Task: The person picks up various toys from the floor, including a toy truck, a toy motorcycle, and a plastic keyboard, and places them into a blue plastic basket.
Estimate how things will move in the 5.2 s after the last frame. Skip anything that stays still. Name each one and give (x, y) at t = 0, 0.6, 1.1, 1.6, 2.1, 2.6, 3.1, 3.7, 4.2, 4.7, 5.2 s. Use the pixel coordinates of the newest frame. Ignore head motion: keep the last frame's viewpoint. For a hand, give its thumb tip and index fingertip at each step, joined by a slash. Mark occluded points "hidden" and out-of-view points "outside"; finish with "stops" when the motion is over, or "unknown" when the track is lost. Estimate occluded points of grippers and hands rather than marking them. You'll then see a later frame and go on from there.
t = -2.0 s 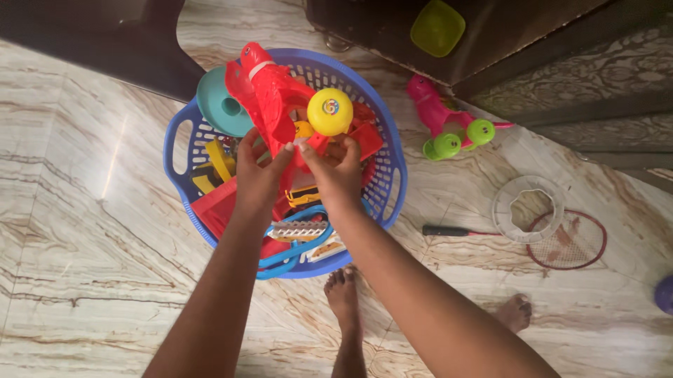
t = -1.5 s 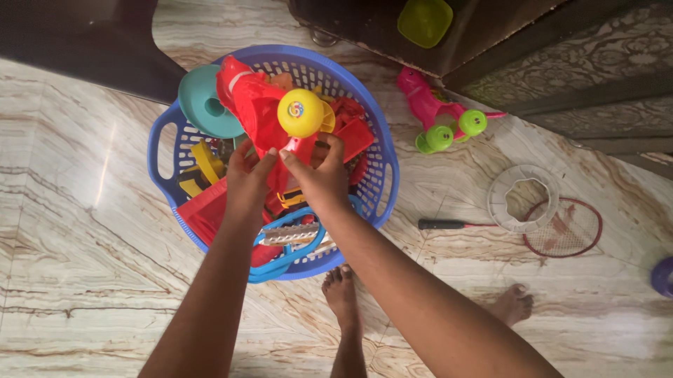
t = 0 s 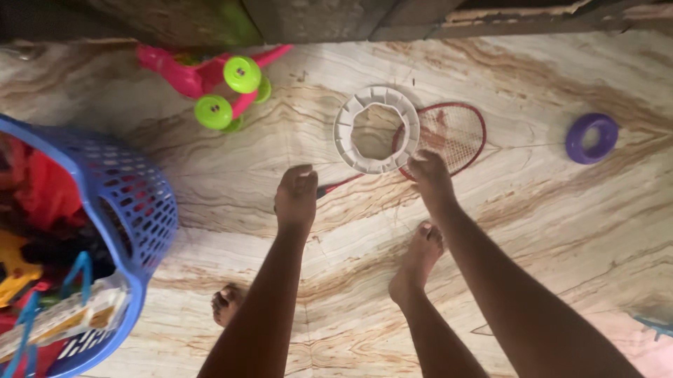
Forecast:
white ribbed plastic ring: (376, 130) (375, 132) (372, 134) (345, 150) (291, 189) (67, 274) outside outside outside outside hidden
left hand: (313, 175)/(309, 169) (345, 141)/(332, 137) (339, 142)/(332, 137) (301, 168)/(288, 158) (230, 221)/(230, 204) (12, 331)/(2, 314) outside outside outside (275, 333)/(279, 312) (470, 322)/(450, 302)
right hand: (410, 163)/(418, 155) (407, 139)/(412, 133) (405, 137)/(411, 131) (391, 150)/(399, 137) (353, 177)/(362, 158) (182, 223)/(198, 194) (101, 244)/(116, 218) (99, 242)/(109, 223) (137, 261)/(145, 238) (367, 322)/(359, 291) (577, 363)/(554, 334)

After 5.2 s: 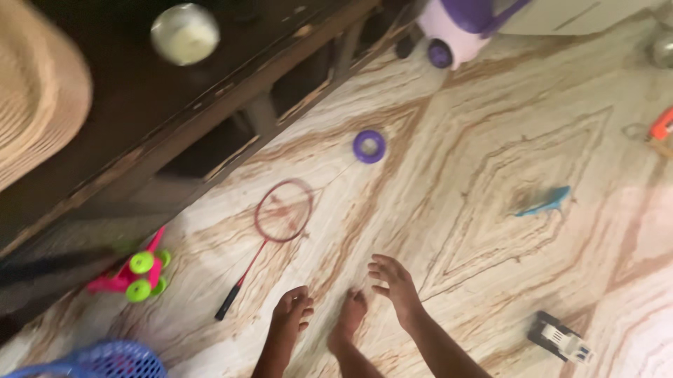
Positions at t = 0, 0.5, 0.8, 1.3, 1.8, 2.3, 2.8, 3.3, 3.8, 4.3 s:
black toy motorcycle: (406, 44) (406, 44) (406, 44) (406, 44) (406, 44) (406, 44) (406, 44) outside (425, 21) (427, 49)
left hand: (304, 295)/(306, 292) (356, 225)/(355, 228) (370, 191)/(366, 197) (397, 80)/(393, 92) (420, 32)/(412, 40) (438, 15)/(416, 14) outside/(410, 0) (443, 8)/(441, 7) (441, 31)/(442, 32) (442, 56)/(442, 55)
right hand: (382, 265)/(373, 259) (444, 210)/(433, 210) (452, 177)/(442, 179) (439, 100)/(431, 104) (448, 47)/(441, 51) (458, 23)/(456, 25) (458, 9)/(458, 10) (449, 8)/outside (450, 28)/(458, 19) (455, 51)/(462, 44)

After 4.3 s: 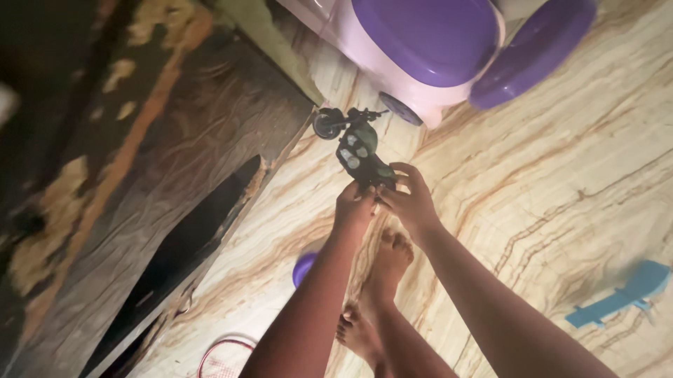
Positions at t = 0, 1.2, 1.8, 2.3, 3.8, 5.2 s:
black toy motorcycle: (357, 149) (300, 348) hidden hidden hidden outside
left hand: (371, 190)/(371, 183) outside/(301, 350) unknown
right hand: (382, 191)/(391, 167) outside/(358, 363) unknown

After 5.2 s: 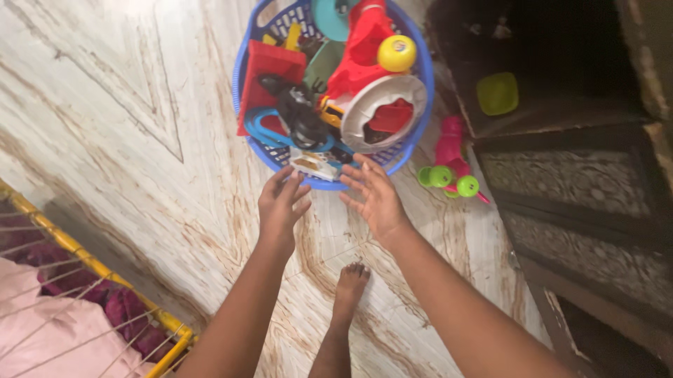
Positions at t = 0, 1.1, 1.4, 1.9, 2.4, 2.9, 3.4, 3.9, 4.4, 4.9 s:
left hand: (294, 176)/(291, 169) outside outside outside outside outside outside outside outside outside
right hand: (368, 168)/(357, 158) outside outside outside outside outside outside outside outside outside

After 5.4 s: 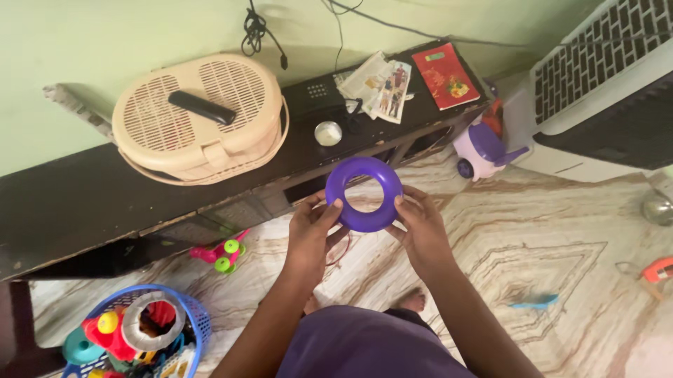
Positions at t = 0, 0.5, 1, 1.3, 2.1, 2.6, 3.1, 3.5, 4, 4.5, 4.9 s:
purple plastic ring: (364, 194) (354, 229) (282, 349) outside outside outside outside outside outside outside outside
left hand: (337, 202)/(332, 194) (326, 241)/(320, 229) outside/(252, 358) outside outside outside outside outside outside outside (143, 371)/(156, 368)
right hand: (400, 200)/(400, 189) (394, 229)/(394, 216) (321, 319)/(319, 297) outside/(231, 364) outside outside outside outside outside outside/(149, 377) (190, 318)/(195, 315)

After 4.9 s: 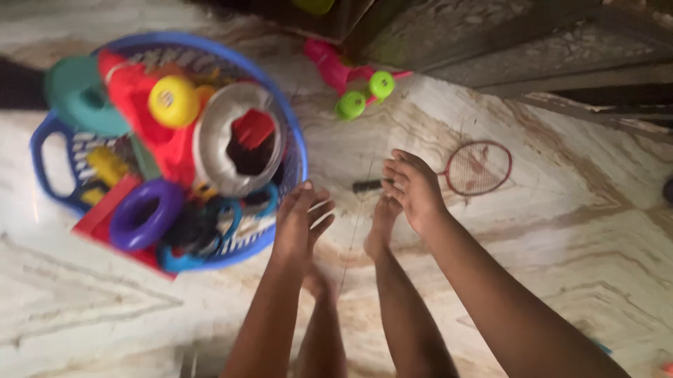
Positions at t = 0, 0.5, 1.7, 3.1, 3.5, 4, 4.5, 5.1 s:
pink toy parrot with green wheels: (347, 77) (347, 77) (345, 79) (372, 146) (321, 126) (180, 125) (164, 119) (168, 125)
left hand: (306, 184)/(311, 184) (364, 112)/(351, 113) (368, 96)/(346, 90) (377, 190)/(347, 166) (317, 207)/(279, 173) (109, 191)/(133, 179) (59, 156)/(99, 152) (52, 148)/(113, 158)
right hand: (400, 162)/(394, 154) (407, 111)/(408, 104) (393, 83)/(392, 80) (421, 175)/(423, 160) (373, 172)/(375, 145) (167, 114)/(166, 108) (125, 93)/(141, 107) (131, 104)/(145, 101)

